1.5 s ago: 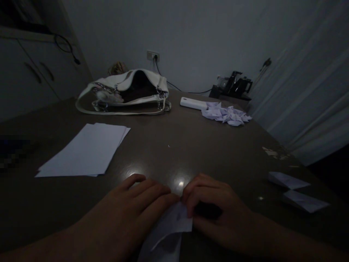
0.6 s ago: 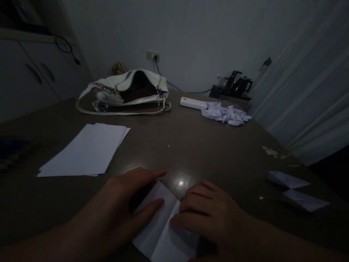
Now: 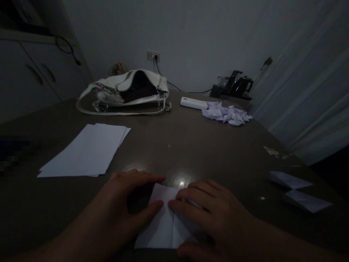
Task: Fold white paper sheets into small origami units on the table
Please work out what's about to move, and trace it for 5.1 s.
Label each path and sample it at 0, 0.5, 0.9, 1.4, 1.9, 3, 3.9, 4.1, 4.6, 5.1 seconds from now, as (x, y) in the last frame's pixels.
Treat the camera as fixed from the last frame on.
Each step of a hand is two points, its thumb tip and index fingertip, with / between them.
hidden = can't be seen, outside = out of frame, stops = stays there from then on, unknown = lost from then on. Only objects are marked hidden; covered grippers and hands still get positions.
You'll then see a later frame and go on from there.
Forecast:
left hand: (159, 197)/(164, 180) (160, 209)/(181, 201) (161, 214)/(180, 207) (164, 212)/(182, 206) (169, 211)/(180, 207) (159, 208)/(180, 208) (160, 215)/(182, 213) (158, 213)/(184, 209) (159, 197)/(172, 189) (157, 195)/(171, 189)
right hand: (177, 255)/(170, 208) (178, 248)/(178, 195) (185, 213)/(178, 192) (185, 212)/(174, 188) (186, 209)/(173, 190) (186, 207)/(173, 194) (186, 217)/(175, 216) (184, 217)/(177, 218) (183, 221)/(174, 217) (186, 219)/(176, 220)

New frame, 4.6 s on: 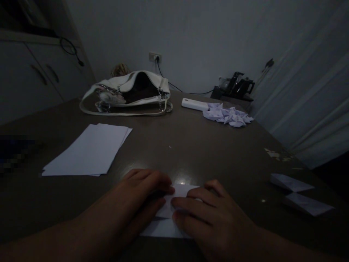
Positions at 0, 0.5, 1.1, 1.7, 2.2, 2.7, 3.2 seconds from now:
left hand: (160, 197)/(172, 189) (158, 195)/(171, 190) (157, 199)/(181, 186) (155, 200)/(178, 190) (153, 201)/(179, 188) (160, 191)/(162, 194) (162, 192)/(161, 206)

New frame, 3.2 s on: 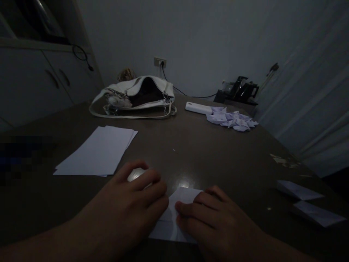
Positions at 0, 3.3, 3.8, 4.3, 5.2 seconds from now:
small folded white paper: (174, 215) (193, 232) (190, 219) (178, 209) (184, 217)
right hand: (186, 225)/(178, 223) (188, 200)/(194, 212) (181, 223)/(191, 230) (190, 196)/(187, 178) (192, 192)/(189, 177)

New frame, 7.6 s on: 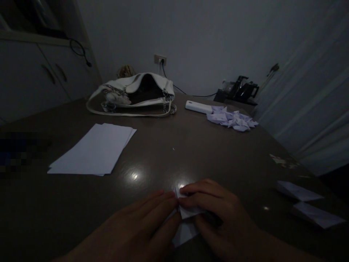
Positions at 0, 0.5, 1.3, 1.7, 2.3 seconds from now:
left hand: (175, 232)/(183, 217) (176, 236)/(180, 221) (175, 238)/(185, 220) (181, 242)/(188, 224) (183, 246)/(188, 226)
right hand: (200, 213)/(179, 206) (199, 225)/(177, 210) (194, 220)/(178, 212) stops

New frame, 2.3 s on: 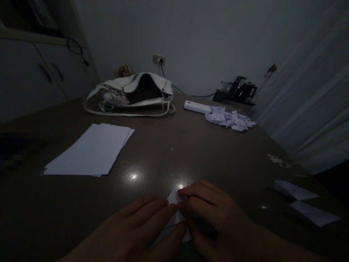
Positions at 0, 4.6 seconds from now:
small folded white paper: (177, 218) (186, 238)
right hand: (192, 219)/(176, 212) outside

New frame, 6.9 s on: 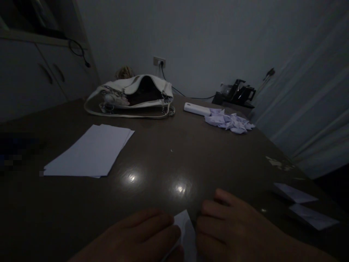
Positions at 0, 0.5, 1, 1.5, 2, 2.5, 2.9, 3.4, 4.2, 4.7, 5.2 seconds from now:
small folded white paper: (184, 239) (185, 239) (179, 221) (176, 215) (165, 211) (172, 214) (172, 221) (177, 226) (176, 227) (173, 225) (175, 228)
right hand: (193, 245)/(204, 252) outside (188, 253)/(201, 261) (188, 226)/(177, 220) (175, 226)/(172, 221) (170, 257)/(174, 221) (180, 258)/(176, 240) (190, 208)/(181, 215) (187, 235)/(179, 231) (179, 244)/(174, 244) (191, 222)/(179, 224)

